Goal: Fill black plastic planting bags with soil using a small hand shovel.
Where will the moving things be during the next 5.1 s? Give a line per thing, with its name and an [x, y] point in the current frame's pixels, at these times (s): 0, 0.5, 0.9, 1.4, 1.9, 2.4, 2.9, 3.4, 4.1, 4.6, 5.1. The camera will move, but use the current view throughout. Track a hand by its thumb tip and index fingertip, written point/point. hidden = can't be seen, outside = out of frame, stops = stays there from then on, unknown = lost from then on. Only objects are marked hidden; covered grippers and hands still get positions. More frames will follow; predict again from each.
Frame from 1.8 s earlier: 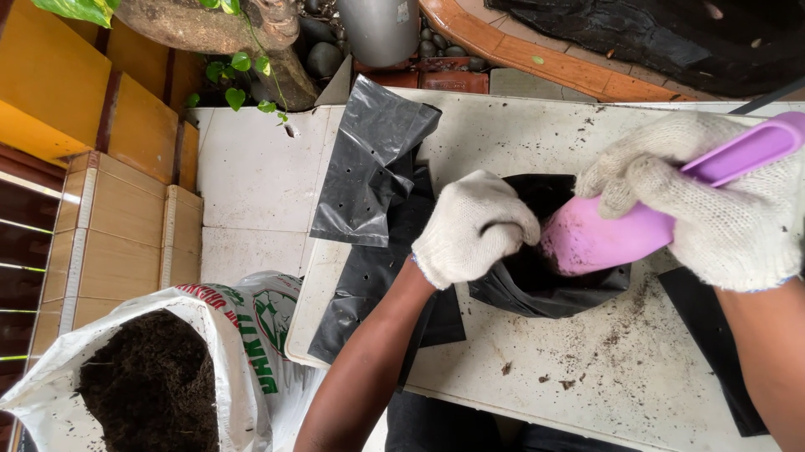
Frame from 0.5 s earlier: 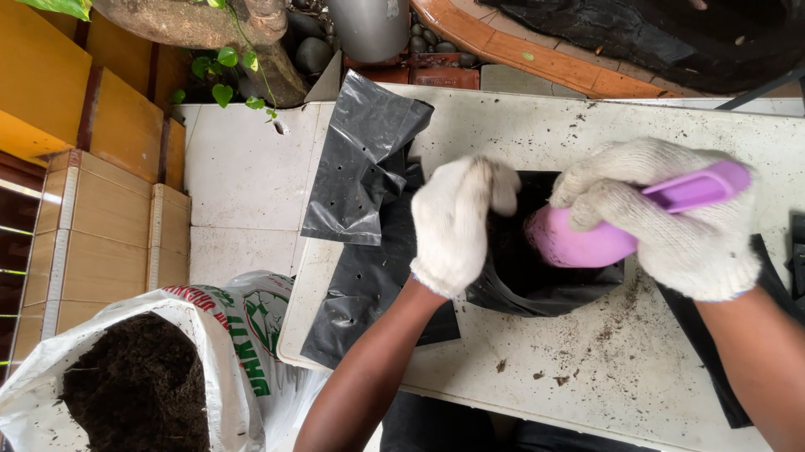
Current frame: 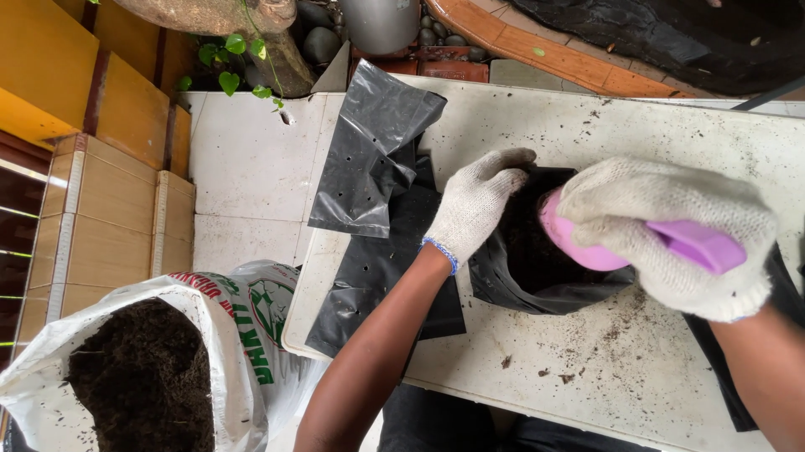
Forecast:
purple plastic hand shovel: [629, 236] [614, 265] [613, 230] [589, 293] [648, 192] [620, 190] [616, 203] [612, 225] [589, 313] [599, 275] [563, 255]
left hand: [517, 178]/[534, 158] [513, 175]/[535, 162] [515, 178]/[537, 162] [533, 177]/[544, 165] [527, 179]/[544, 172] [525, 172]/[544, 169] [525, 169]/[543, 165] [525, 167]/[544, 164] [540, 172]/[549, 163] [542, 173]/[550, 164] [536, 169]/[544, 161]
right hand: [581, 233]/[580, 215] [588, 253]/[573, 244] [592, 217]/[582, 220] [584, 308]/[523, 291] [646, 165]/[650, 170] [599, 164]/[597, 185] [602, 166]/[596, 185] [574, 209]/[567, 213] [531, 305]/[523, 313] [515, 288]/[505, 274] [500, 255]/[492, 226]

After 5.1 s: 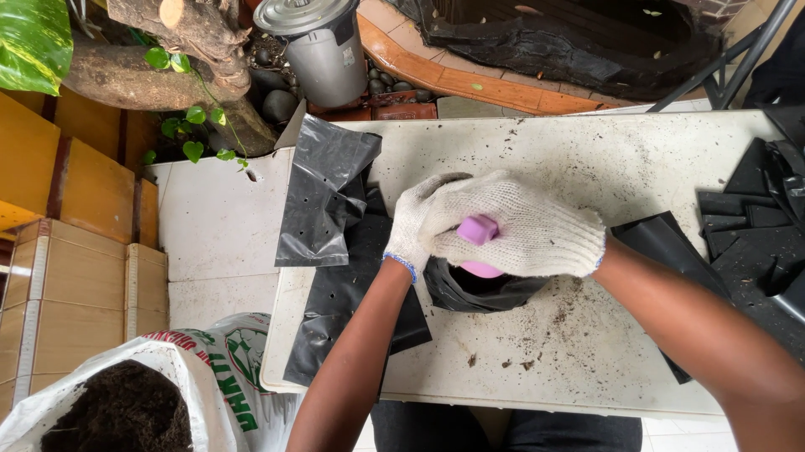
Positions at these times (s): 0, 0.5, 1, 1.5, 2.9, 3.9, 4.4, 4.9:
purple plastic hand shovel: [479, 247] [497, 235] [503, 233] [528, 248] [527, 247] [531, 232] [534, 233] [533, 239]
left hand: [465, 184]/[472, 178] [465, 176]/[470, 171] [467, 183]/[470, 173] [467, 196]/[469, 176] [457, 199]/[469, 184] [456, 193]/[464, 180] [466, 204]/[457, 185] [451, 207]/[466, 197]
right hand: [428, 255]/[420, 233] [443, 242]/[431, 219] [449, 230]/[446, 213] [474, 224]/[478, 222] [496, 210]/[492, 215] [501, 188]/[508, 179] [502, 193]/[508, 189] [520, 194]/[520, 207]

